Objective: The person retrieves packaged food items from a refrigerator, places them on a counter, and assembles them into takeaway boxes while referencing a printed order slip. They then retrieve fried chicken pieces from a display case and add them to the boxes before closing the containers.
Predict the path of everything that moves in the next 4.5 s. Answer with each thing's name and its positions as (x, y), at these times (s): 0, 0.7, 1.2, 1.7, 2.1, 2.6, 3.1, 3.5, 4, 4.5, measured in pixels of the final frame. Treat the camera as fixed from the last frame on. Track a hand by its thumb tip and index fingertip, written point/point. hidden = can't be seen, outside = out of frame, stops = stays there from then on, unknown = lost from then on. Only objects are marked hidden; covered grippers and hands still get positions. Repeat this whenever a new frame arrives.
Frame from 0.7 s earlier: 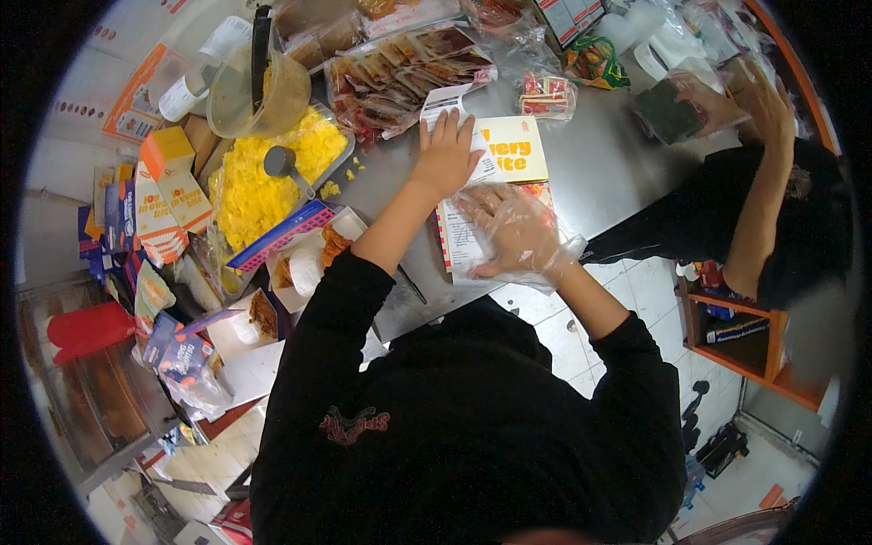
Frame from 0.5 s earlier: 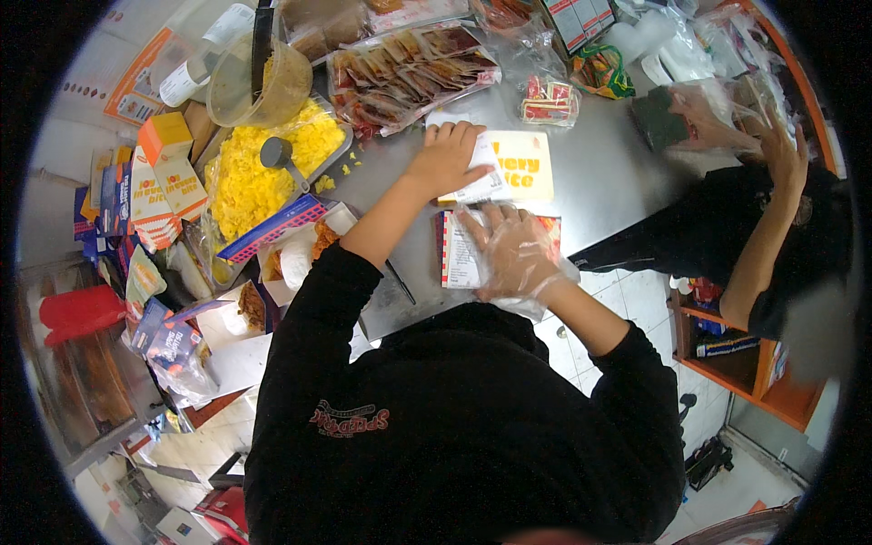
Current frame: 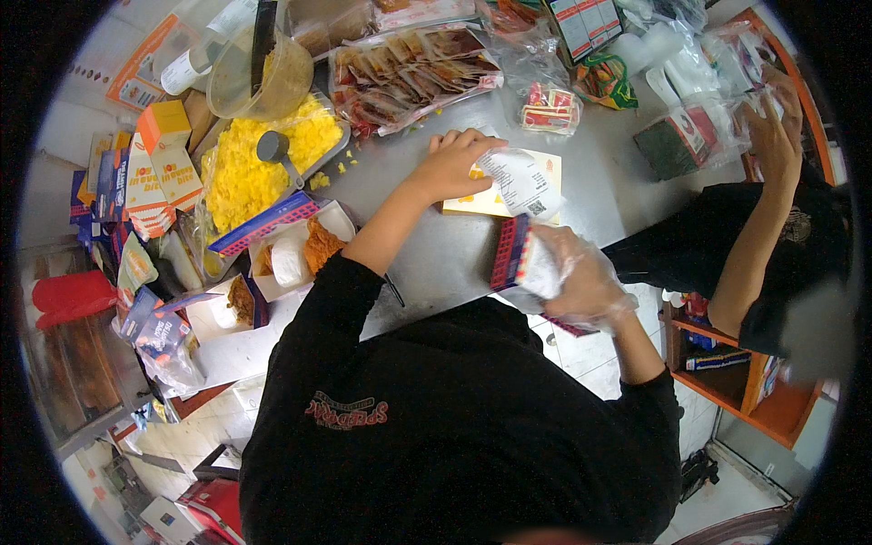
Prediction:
small red-checkered takeaway box with receipt: (542, 270) (514, 182) (495, 179) (517, 180) stops
white and yellow takeaway box with receipt: (503, 184) (449, 183) stops
long fried chicken box with blue and pink flap: (297, 249) (297, 249) (297, 249) (293, 252) (301, 250) (311, 247) (328, 257) (326, 253) (329, 244) (323, 245)
black pen: (394, 289) (394, 289) (394, 289) (394, 289) (383, 217) (344, 240) stops
left hand: (495, 181)/(498, 151) (417, 190)/(415, 143) (270, 314)/(262, 300) (257, 253)/(230, 240) (267, 235)/(230, 223) (250, 226)/(252, 198) (287, 309)/(298, 292) (286, 304)/(278, 271) (319, 277)/(294, 255) (317, 270)/(272, 255)
right hand: (544, 299)/(537, 223) (504, 218)/(473, 141) (463, 201)/(477, 137) (360, 246)/(381, 225) (399, 229)/(412, 218) (314, 177)/(339, 125) (396, 231)/(364, 220) (352, 315)/(332, 299) (346, 252)/(361, 221) (344, 268)/(304, 229)

